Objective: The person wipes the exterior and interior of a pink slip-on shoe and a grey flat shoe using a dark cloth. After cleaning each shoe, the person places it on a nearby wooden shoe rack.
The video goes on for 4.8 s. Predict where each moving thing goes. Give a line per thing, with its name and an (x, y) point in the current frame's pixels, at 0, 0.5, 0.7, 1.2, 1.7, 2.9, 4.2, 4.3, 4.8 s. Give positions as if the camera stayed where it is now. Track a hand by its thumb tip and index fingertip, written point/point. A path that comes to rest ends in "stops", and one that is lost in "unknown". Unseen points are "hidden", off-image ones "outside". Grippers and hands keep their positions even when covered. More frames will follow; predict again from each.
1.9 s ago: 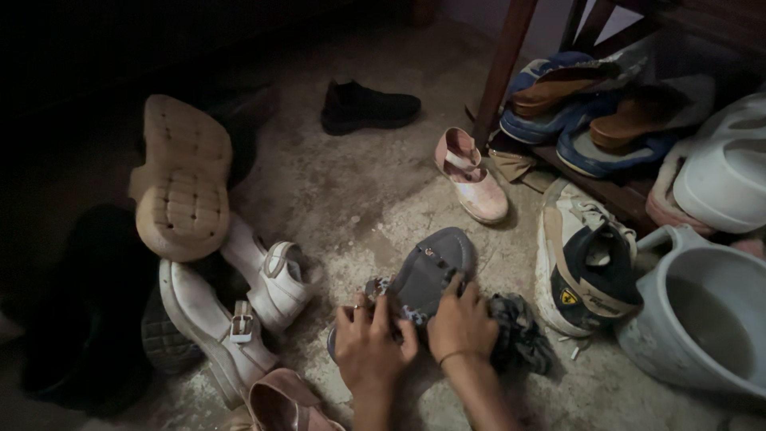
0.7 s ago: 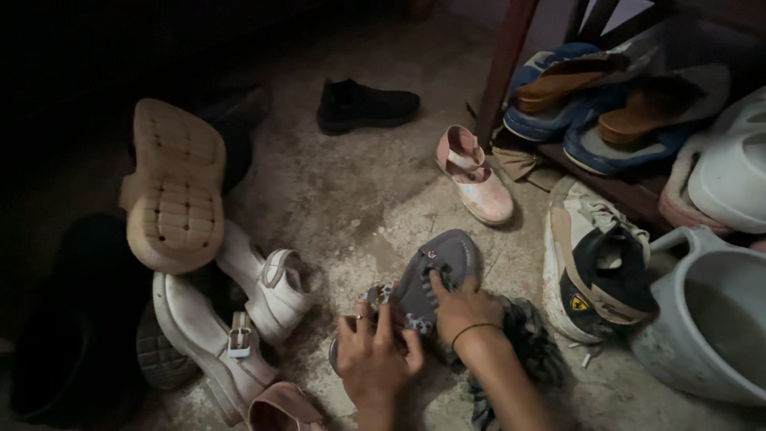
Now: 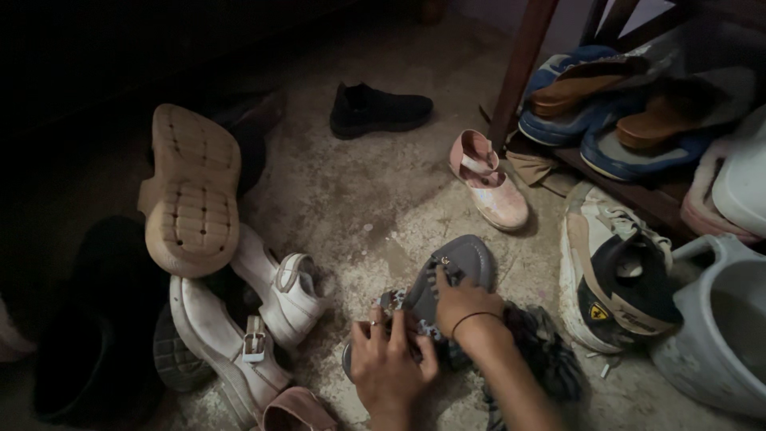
grey flat sandal: (421, 302) (421, 300) (421, 301) (425, 300) (428, 298) (430, 289) (416, 290) stops
dark striped cloth: (535, 350) (511, 358) (505, 365) (498, 369) (503, 370) (511, 340) (497, 345) (497, 346) (489, 354)
left hand: (417, 337)/(394, 309) (418, 337)/(395, 309) (417, 334)/(395, 305) (416, 335)/(395, 307) (416, 336)/(393, 306) (407, 320)/(391, 288) (390, 283)/(387, 277) stops
right hand: (443, 308)/(442, 264) (453, 319)/(420, 277) (460, 320)/(436, 272) (481, 327)/(468, 278) (478, 316)/(484, 268) (497, 281)/(472, 238) (496, 287)/(472, 255) (487, 284)/(471, 245) (478, 282)/(475, 268)

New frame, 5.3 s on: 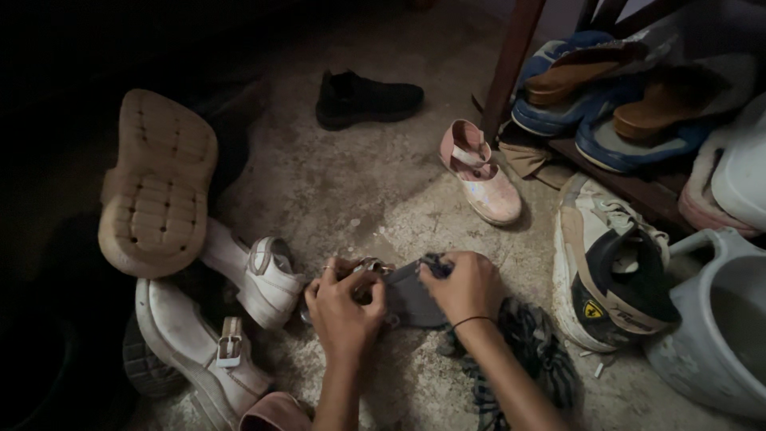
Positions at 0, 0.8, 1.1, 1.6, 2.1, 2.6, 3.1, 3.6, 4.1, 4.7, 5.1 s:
grey flat sandal: (402, 296) (402, 296) (406, 296) (381, 288) (562, 112) outside outside outside outside outside outside
dark striped cloth: (524, 353) (520, 349) (487, 352) (517, 324) stops
tan clog: (158, 183) (158, 183) (158, 183) (158, 183) (158, 183) (158, 183) (158, 183) (158, 183) (158, 183) (158, 183) (168, 197)
left hand: (376, 284)/(375, 277) (377, 285)/(376, 278) (383, 282)/(377, 274) (368, 254)/(366, 241) (633, 10)/outside outside outside/(598, 16) (533, 56)/(519, 67) (534, 75)/(509, 76) (257, 151)/(232, 142) (133, 188)/(81, 201)
right hand: (426, 270)/(446, 265) (433, 272)/(452, 269) (463, 299)/(454, 281) (506, 322)/(534, 265) (511, 211)/(552, 141) outside outside outside outside (524, 140)/(542, 95) (388, 276)/(378, 250)

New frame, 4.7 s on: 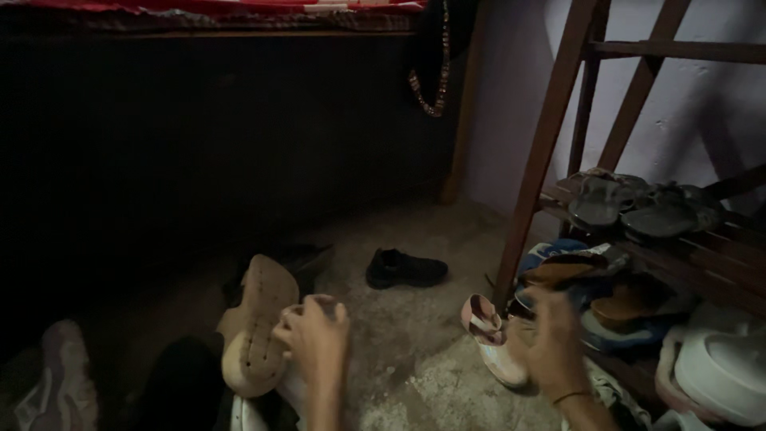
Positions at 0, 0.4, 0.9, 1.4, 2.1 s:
tan clog: (257, 324) (259, 326) (279, 303) (351, 338) (380, 348)
left hand: (344, 308)/(327, 299) (244, 318)/(204, 322) (306, 357)/(264, 323) (360, 361)/(362, 337) (411, 396)/(402, 358)
right hand: (514, 320)/(523, 293) (416, 414)/(408, 389) (399, 415)/(394, 396) (432, 430)/(432, 410) (524, 359)/(528, 327)

